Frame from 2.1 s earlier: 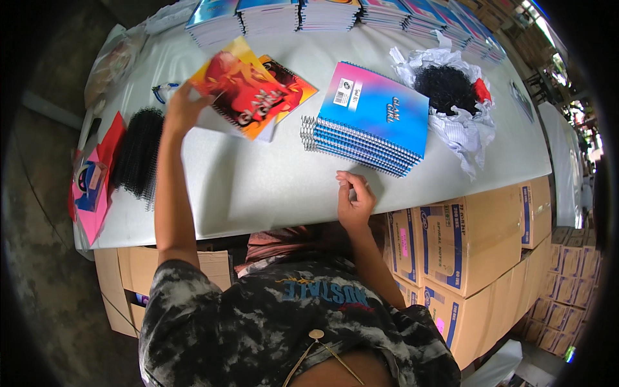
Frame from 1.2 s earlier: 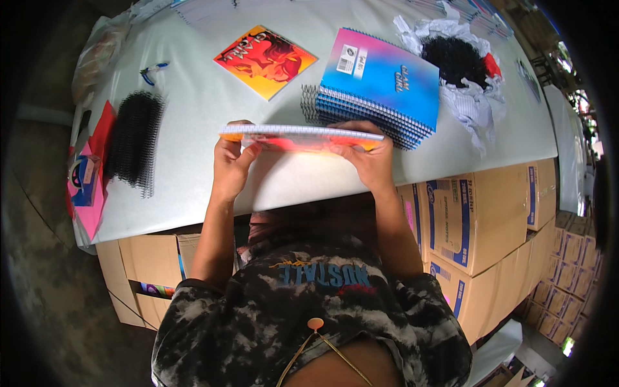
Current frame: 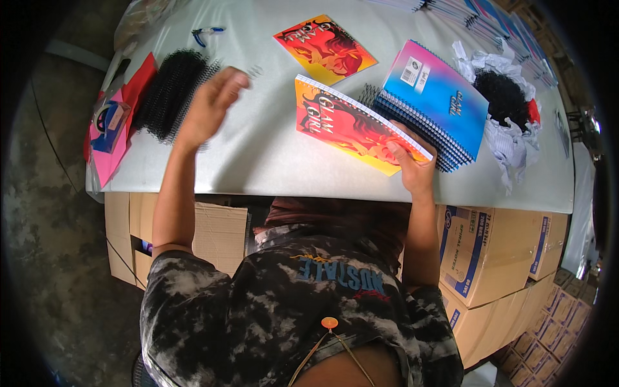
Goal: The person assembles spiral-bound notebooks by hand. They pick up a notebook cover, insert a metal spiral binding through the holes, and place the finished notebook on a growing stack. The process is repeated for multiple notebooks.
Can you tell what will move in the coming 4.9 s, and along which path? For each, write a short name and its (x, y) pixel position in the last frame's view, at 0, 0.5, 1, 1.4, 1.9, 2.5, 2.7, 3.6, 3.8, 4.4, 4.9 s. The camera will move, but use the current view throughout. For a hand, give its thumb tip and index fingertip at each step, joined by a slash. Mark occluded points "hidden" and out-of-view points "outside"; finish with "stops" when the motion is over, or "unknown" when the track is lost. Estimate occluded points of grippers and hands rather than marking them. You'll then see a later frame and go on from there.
red-orange Glam Girl notebook with blue-pink back: (356, 126) (352, 128) (342, 129) (328, 139) (326, 149) (330, 170) (311, 170) (316, 171) (281, 174) (332, 142) (312, 161)
black metal spiral coil: (232, 87) (250, 106) (238, 98) (231, 91) (243, 93) (258, 116) (262, 135) (243, 115) (255, 110) (288, 100) (299, 152)
left hand: (238, 77)/(240, 86) (278, 76)/(270, 111) (273, 97)/(275, 76) (260, 104)/(261, 86) (290, 177)/(286, 123) (306, 199)/(297, 153) (302, 173)/(282, 111) (330, 126)/(312, 66) (331, 37)/outside (314, 197)/(317, 140) (317, 176)/(282, 94)
right hand: (389, 145)/(389, 125) (386, 149)/(384, 129) (374, 153)/(372, 135) (365, 156)/(357, 138) (357, 167)/(351, 148) (344, 176)/(343, 155) (338, 180)/(335, 161) (334, 183)/(328, 166) (286, 202)/(272, 185) (352, 160)/(348, 142) (328, 171)/(325, 151)

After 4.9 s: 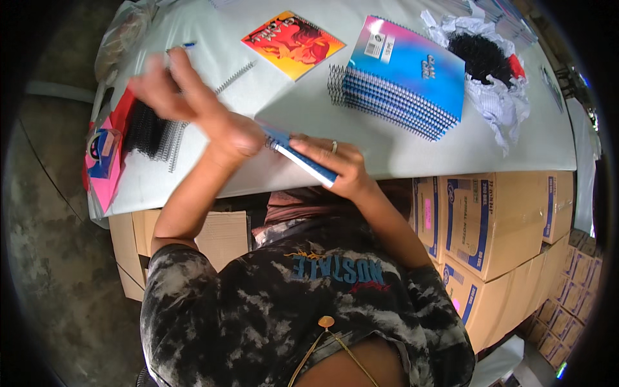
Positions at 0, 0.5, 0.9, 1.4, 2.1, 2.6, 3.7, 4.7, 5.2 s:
red-orange Glam Girl notebook with blue-pink back: (288, 150) (280, 123) (285, 121) (224, 167) (239, 159) (284, 133) (411, 62) stops
red-orange Glam Girl notebook with blue-pink back: (293, 44) (293, 44) (293, 44) (293, 44) (293, 44) (293, 44) (293, 44) (284, 133) (292, 150)
black metal spiral coil: (269, 141) (258, 105) (256, 93) (209, 117) (254, 119) (312, 102) (423, 33) hidden hidden
left hand: (293, 162)/(241, 89) (314, 202)/(312, 144) (329, 184)/(300, 118) (185, 130)/(190, 119) (214, 127)/(217, 113) (254, 122)/(251, 107) (330, 34)/(334, 55) (289, 104)/(297, 74) (303, 112)/(308, 93)
right hand: (307, 157)/(298, 137) (306, 153)/(303, 125) (292, 161)/(293, 112) (217, 126)/(223, 121) (240, 135)/(250, 122) (300, 116)/(313, 96) (448, 105)/(455, 111) (295, 188)/(279, 198) (302, 192)/(291, 204)

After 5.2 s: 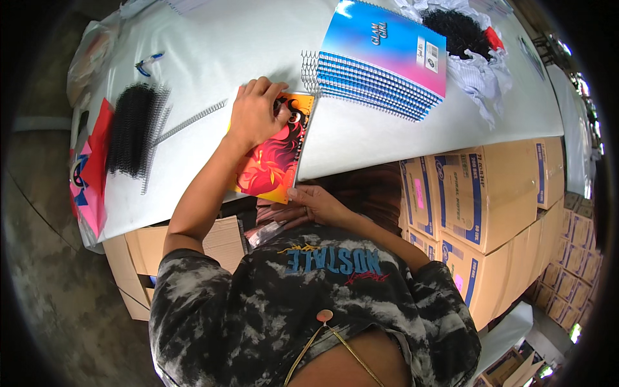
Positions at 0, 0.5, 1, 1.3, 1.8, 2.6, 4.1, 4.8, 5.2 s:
red-orange Glam Girl notebook with blue-pink back: (274, 148) (328, 142) (328, 118) (320, 111) (305, 106) (303, 107) (295, 140) (281, 144) (277, 147)
black metal spiral coil: (189, 122) (189, 122) (189, 122) (177, 123) (111, 89) (197, 122) (199, 105) (213, 115) (190, 109)
left hand: (280, 107)/(284, 87) (278, 127)/(272, 98) (279, 127)/(280, 112) (200, 108)/(198, 101) (121, 86)/(116, 87) (219, 73)/(228, 96) (277, 166)/(225, 110) (283, 182)/(264, 129) (302, 188)/(286, 134)
right hand: (289, 189)/(279, 203) (374, 147)/(370, 142) (362, 133)/(361, 108) (360, 120)/(356, 100) (347, 118)/(343, 98) (345, 120)/(336, 102) (314, 155)/(308, 135) (310, 153)/(304, 130) (298, 154)/(290, 134)

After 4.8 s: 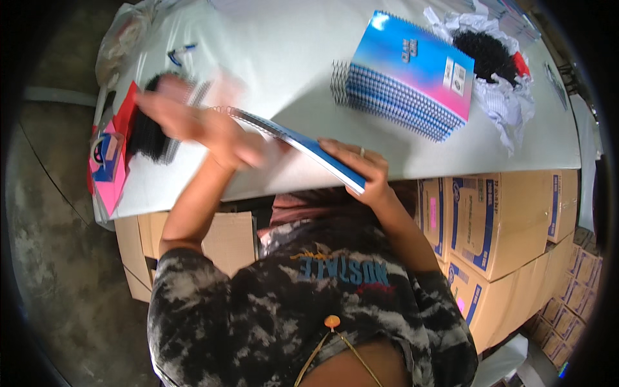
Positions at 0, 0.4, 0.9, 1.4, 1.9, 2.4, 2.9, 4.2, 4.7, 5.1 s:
red-orange Glam Girl notebook with blue-pink back: (305, 150) (299, 151) (293, 142) (285, 116) (242, 159) (256, 142) (423, 57) (379, 51) (388, 63) (404, 84)
black metal spiral coil: (242, 114) (220, 105) (260, 118) (281, 105) (201, 120) (245, 100) (423, 87) hidden hidden hidden
stack of blue-pink spiral notebooks: (406, 79) (406, 79) (406, 79) (406, 79) (406, 79) (406, 79) (406, 79) (374, 62) (384, 73) (396, 97)
left hand: (302, 186)/(290, 133) (320, 194)/(310, 140) (332, 200)/(304, 136) (335, 209)/(312, 145) (192, 130)/(192, 117) (216, 105)/(204, 82) (362, 47)/(352, 41) (321, 36)/(338, 46) (332, 46)/(350, 42) (320, 46)/(334, 46)
right hand: (332, 161)/(328, 138) (320, 161)/(315, 140) (310, 156)/(306, 132) (306, 156)/(305, 120) (220, 124)/(226, 120) (255, 100)/(266, 78) (454, 106)/(480, 108) (426, 80)/(414, 72) (438, 98)/(421, 92) (461, 127)/(446, 112)

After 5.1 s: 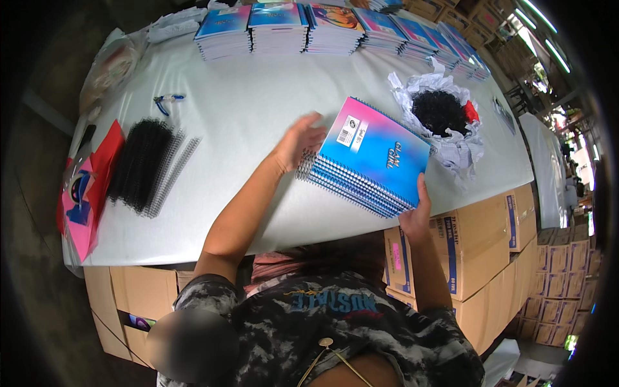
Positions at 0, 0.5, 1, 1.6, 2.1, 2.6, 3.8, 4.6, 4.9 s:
red-orange Glam Girl notebook with blue-pink back: (375, 150) (386, 144) (386, 136) (377, 120) stops
stack of blue-pink spiral notebooks: (368, 162) (372, 164) (378, 157) (370, 139) stops
plain cardboard box of notebooks: (133, 308) (133, 308) (133, 308) (133, 308) (146, 316) (143, 304) (155, 295) (162, 298) (163, 304)
bundle of unbound orange-purple notebooks: hidden hidden hidden hidden (175, 322) (175, 322) (179, 325) (177, 335) (170, 329)
left hand: (312, 117)/(318, 116) (210, 249)/(214, 251) (321, 184)/(311, 144) (193, 203)/(163, 198) (166, 274)/(150, 268) (188, 335)/(179, 313) (192, 345)/(196, 319) (188, 352)/(189, 328) (175, 343)/(171, 320)
right hand: (423, 182)/(409, 170) (381, 220)/(407, 208) (381, 202)/(392, 191) (388, 186)/(415, 176) (223, 263)/(206, 249) (159, 262)/(144, 274) (160, 266)/(140, 274) (158, 262)/(141, 274) (159, 278)/(141, 275)

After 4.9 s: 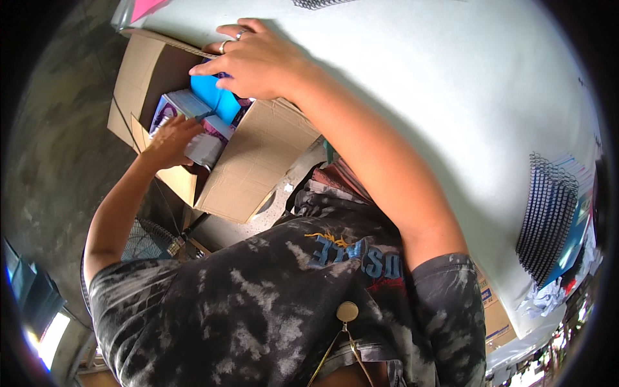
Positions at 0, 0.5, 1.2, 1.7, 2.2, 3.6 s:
plain cardboard box of notebooks: (203, 126) (165, 147) stops
bundle of unbound orange-purple notebooks: (193, 145) (189, 66) (506, 43) (496, 44) (501, 40) (486, 26)
left hand: (189, 160)/(202, 132) (120, 116)/(92, 23) (218, 139)/(220, 119) unknown
right hand: (221, 86)/(197, 71) (255, 157)/(276, 64) (541, 74)/(529, 61) (536, 75)/(528, 62) (533, 71)/(523, 56) (427, 313)/(441, 294)

